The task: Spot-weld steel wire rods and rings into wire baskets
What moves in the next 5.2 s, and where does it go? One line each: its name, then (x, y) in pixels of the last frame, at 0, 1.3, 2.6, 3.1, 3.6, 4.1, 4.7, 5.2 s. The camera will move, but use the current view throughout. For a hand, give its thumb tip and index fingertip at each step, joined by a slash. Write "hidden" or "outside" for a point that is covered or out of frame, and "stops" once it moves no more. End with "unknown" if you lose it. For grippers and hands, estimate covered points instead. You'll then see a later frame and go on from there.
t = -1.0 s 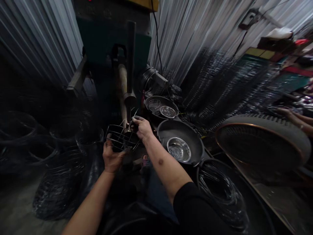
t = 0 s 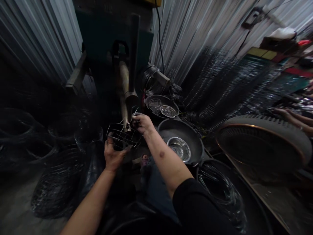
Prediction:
steel wire basket: (123, 135) (135, 187) (135, 177) (135, 170) (136, 171) (136, 169) (136, 168) (135, 167)
left hand: (130, 146)/(113, 132) (123, 160)/(123, 154) (123, 132)/(124, 129) (123, 127)/(124, 124) (123, 126)/(125, 125) (122, 128)/(123, 125) (119, 130)/(117, 127) unknown
right hand: (132, 118)/(135, 116) (143, 152)/(139, 150) (135, 129)/(133, 129) (134, 124)/(131, 124) (136, 124)/(131, 123) (135, 125)/(133, 124) (138, 124)/(140, 123) (139, 125)/(141, 123)

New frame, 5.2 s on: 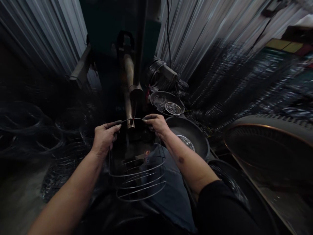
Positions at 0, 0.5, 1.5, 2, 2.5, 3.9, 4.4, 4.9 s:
steel wire basket: (137, 163) (136, 162) hidden hidden (131, 154) (122, 138) (120, 131) (117, 130)
small metal piece: hidden hidden hidden hidden (184, 150) (135, 128) (134, 121) hidden
right hand: (143, 121)/(145, 119) (144, 121)/(146, 119) (161, 138)/(161, 134) (177, 146)/(179, 147) (184, 149)/(183, 147) (135, 130)/(137, 132) (134, 122)/(136, 124) (120, 136)/(121, 135)

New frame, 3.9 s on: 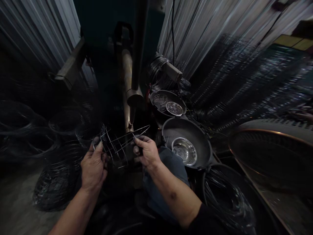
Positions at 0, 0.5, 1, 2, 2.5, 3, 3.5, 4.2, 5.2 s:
steel wire basket: (119, 147) (117, 138) (114, 139) (122, 181) (109, 175) (114, 168) (119, 162) (112, 152) (112, 140)
small metal piece: (134, 136) (132, 127) hidden hidden hidden hidden hidden hidden hidden
small metal piece: hidden hidden hidden hidden hidden (190, 146) (158, 153) (134, 141) (132, 126)
left hand: (104, 141)/(100, 140) (105, 132)/(104, 136) (104, 129)/(101, 134) (110, 218)/(117, 189) (118, 200)/(120, 186) unknown
right hand: (134, 139)/(136, 140) (133, 129)/(135, 130) (116, 146)/(118, 143) (132, 157)/(133, 163) (178, 147)/(178, 147) (187, 148)/(187, 148) (162, 155)/(162, 155) (134, 144)/(136, 144) (133, 129)/(135, 130)

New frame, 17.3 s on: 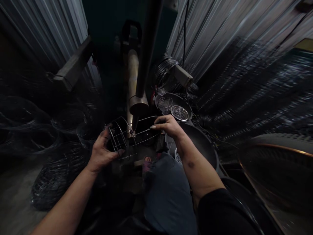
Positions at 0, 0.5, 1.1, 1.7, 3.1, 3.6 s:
steel wire basket: (127, 136) (128, 133) (130, 132) (130, 134) (123, 180) (122, 174)
left hand: (124, 149)/(111, 125) (125, 146)/(113, 124) (126, 146)/(113, 123) (127, 145)/(116, 124) (117, 199)/(108, 171) unknown
right hand: (151, 128)/(154, 127) (151, 125)/(154, 124) (151, 123)/(154, 123) (151, 122)/(154, 122) (152, 157)/(152, 156) (138, 156)/(139, 154)

